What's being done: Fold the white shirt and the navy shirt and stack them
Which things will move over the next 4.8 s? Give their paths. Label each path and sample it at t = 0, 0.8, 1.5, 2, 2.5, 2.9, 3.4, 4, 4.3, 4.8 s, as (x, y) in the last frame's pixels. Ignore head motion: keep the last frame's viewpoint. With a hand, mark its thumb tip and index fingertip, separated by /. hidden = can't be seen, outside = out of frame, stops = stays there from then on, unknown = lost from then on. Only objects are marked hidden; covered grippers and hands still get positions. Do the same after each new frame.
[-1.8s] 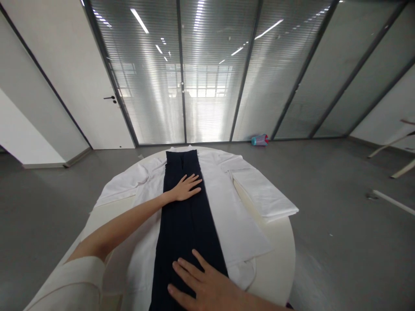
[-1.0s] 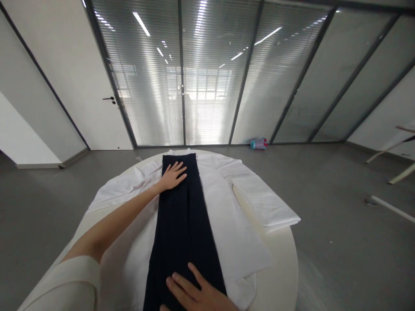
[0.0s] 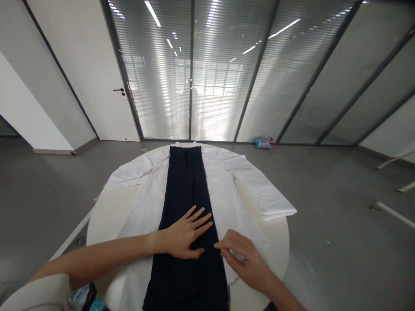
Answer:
navy garment: (187, 212) (188, 214) (188, 216) (186, 215) (187, 215) (187, 190) stops
left hand: (203, 254)/(215, 225) (141, 273)/(168, 274) (144, 310)/outside (141, 275)/(174, 259) (152, 266)/(179, 249) (168, 210)/(165, 221) (164, 219)/(159, 196) (164, 204)/(159, 192) (163, 204)/(158, 191) (161, 222)/(159, 199)
right hand: (220, 251)/(212, 252) (229, 282)/(215, 281) (230, 279)/(217, 279) (229, 269)/(204, 256) (222, 246)/(201, 241) (208, 208)/(209, 218) (212, 213)/(214, 198) (158, 193)/(161, 193) (158, 194)/(162, 195) (163, 190)/(168, 188)

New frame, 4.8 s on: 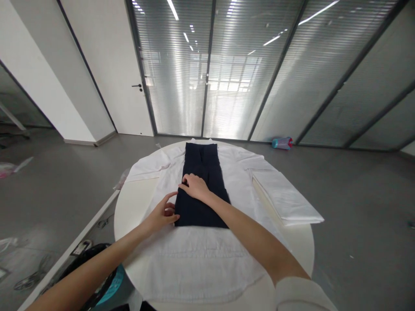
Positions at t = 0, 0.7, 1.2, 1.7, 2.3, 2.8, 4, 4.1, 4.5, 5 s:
navy garment: (203, 184) (203, 184) (203, 184) (201, 189) (202, 187) (202, 188) (203, 194) stops
left hand: (181, 216)/(177, 193) (200, 213)/(206, 195) (199, 198)/(204, 188) (192, 142)/(187, 140) (193, 143)/(192, 141) (189, 141)/(188, 143) (191, 173)/(189, 160) (191, 174)/(190, 162) (195, 165)/(197, 158) (200, 168)/(199, 163)
right hand: (182, 185)/(186, 183) (212, 213)/(210, 195) (213, 207)/(211, 195) (219, 190)/(215, 191) (221, 148)/(221, 149) (218, 138)/(215, 141) (220, 173)/(221, 163) (220, 174)/(220, 164) (211, 165)/(207, 159) (203, 167)/(205, 161)

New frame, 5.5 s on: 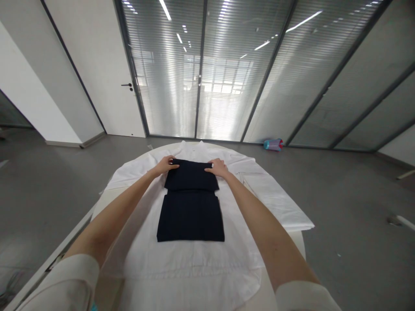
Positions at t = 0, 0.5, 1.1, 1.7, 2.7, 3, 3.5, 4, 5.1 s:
navy garment: (191, 200) (191, 210) (191, 219) (191, 217) (193, 215) (193, 215) (206, 212) (285, 188) (279, 200)
left hand: (181, 167)/(177, 162) (172, 193)/(173, 186) (161, 238)/(171, 230) (194, 219)/(191, 193) (168, 210)/(172, 191) (165, 220)/(166, 179) (175, 216)/(186, 181) (262, 164)/(262, 161) (190, 173)/(189, 166)
right hand: (205, 170)/(208, 163) (217, 186)/(219, 182) (215, 236)/(214, 235) (184, 203)/(191, 190) (210, 198)/(214, 193) (216, 203)/(216, 192) (239, 203)/(236, 191) (320, 201)/(317, 197) (259, 178)/(265, 174)

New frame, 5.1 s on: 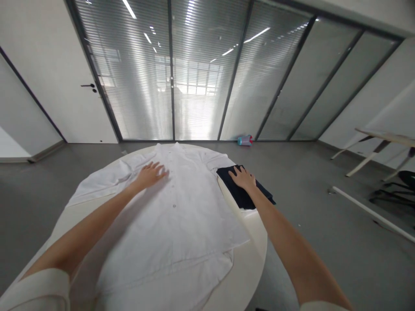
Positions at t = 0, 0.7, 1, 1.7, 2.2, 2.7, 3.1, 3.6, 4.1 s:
left hand: (166, 175)/(165, 168) (117, 168)/(112, 166) (100, 176)/(94, 180) (108, 191)/(109, 186) (79, 292)/(95, 282) (64, 305)/(84, 295) (115, 208)/(123, 202) (129, 160)/(128, 161) (135, 155)/(136, 152)
right hand: (230, 171)/(235, 167) (230, 171)/(235, 167) (229, 169)/(234, 166) (200, 194)/(200, 186) (236, 229)/(237, 226) (242, 233)/(242, 228) (212, 207)/(210, 202) (194, 203)/(194, 193) (194, 203)/(194, 192)

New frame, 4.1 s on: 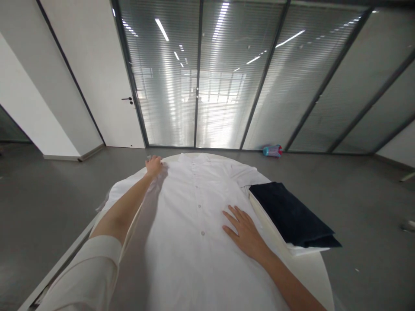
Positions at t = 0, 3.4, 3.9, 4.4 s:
right hand: (224, 227)/(223, 212) (267, 176)/(270, 176) unknown

